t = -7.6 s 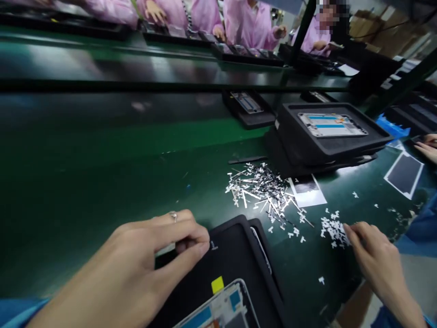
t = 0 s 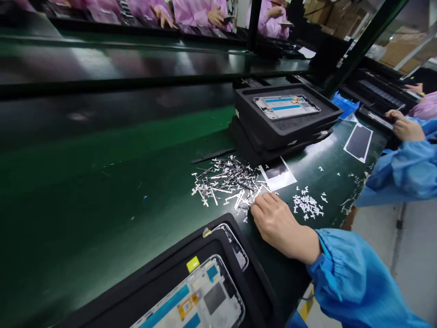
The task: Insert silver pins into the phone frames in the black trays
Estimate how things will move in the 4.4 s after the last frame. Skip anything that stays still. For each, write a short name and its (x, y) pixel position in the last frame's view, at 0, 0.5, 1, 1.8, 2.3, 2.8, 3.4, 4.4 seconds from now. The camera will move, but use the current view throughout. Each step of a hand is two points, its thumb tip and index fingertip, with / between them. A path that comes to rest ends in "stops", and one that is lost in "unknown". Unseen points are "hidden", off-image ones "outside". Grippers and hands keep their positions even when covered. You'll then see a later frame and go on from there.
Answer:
small silver pin: hidden (255, 198) (259, 197) (254, 213) (253, 228) (219, 254) (182, 282) (179, 278)
right hand: (256, 213)/(253, 221) (260, 203)/(261, 212) (263, 200)/(265, 210) (261, 214)/(263, 223) (272, 211)/(272, 222) (308, 214)/(306, 211) (208, 317)/(201, 319) (196, 309)/(198, 302)

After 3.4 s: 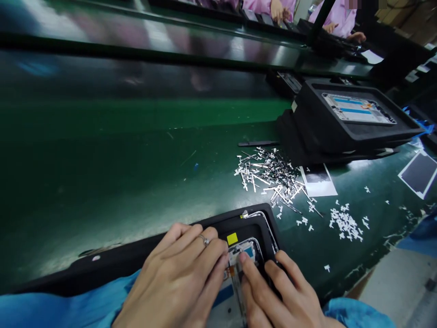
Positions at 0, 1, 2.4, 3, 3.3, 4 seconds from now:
left hand: (221, 258)/(228, 262) (214, 240)/(226, 258) unknown
right hand: (261, 298)/(241, 294) (249, 285)/(237, 276) (249, 282)/(235, 275) (239, 279)/(232, 282) (240, 282)/(235, 280) (230, 292)/(226, 284)

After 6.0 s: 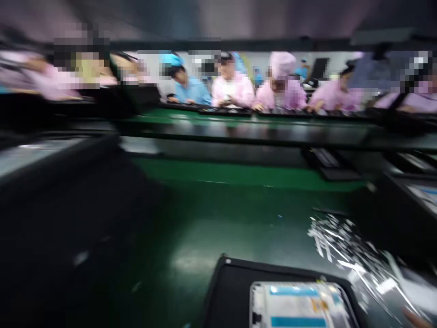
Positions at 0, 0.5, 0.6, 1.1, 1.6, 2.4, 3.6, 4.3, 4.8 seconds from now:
small silver pin: hidden hidden hidden hidden (421, 305) (432, 312) outside (306, 275) (321, 276)

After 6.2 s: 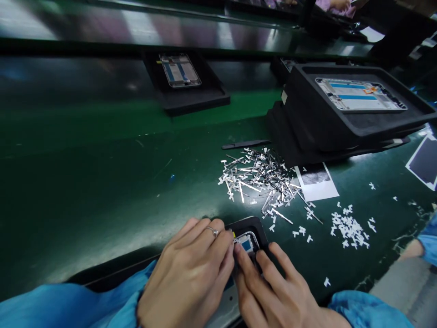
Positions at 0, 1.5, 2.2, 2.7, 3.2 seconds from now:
left hand: (227, 245)/(233, 255) (200, 263)/(227, 242) unknown
right hand: (254, 294)/(235, 278) (248, 286)/(237, 279) (244, 280)/(234, 277) (238, 284)/(229, 278) (234, 286)/(223, 277)

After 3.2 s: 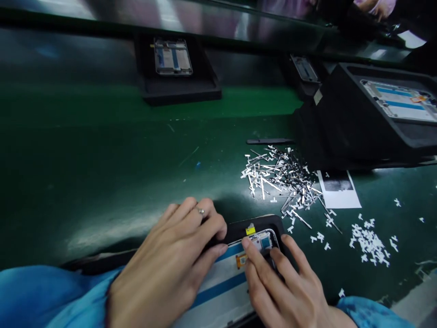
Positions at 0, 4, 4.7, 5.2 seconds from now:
small silver pin: hidden (313, 219) (353, 227) (365, 248)
left hand: (220, 238)/(219, 238) (297, 272)/(287, 257) (369, 230)/(359, 234) (360, 239)/(366, 261)
right hand: (259, 280)/(244, 270) (330, 234)/(321, 247) (355, 237)/(350, 244) (368, 241)/(362, 253)

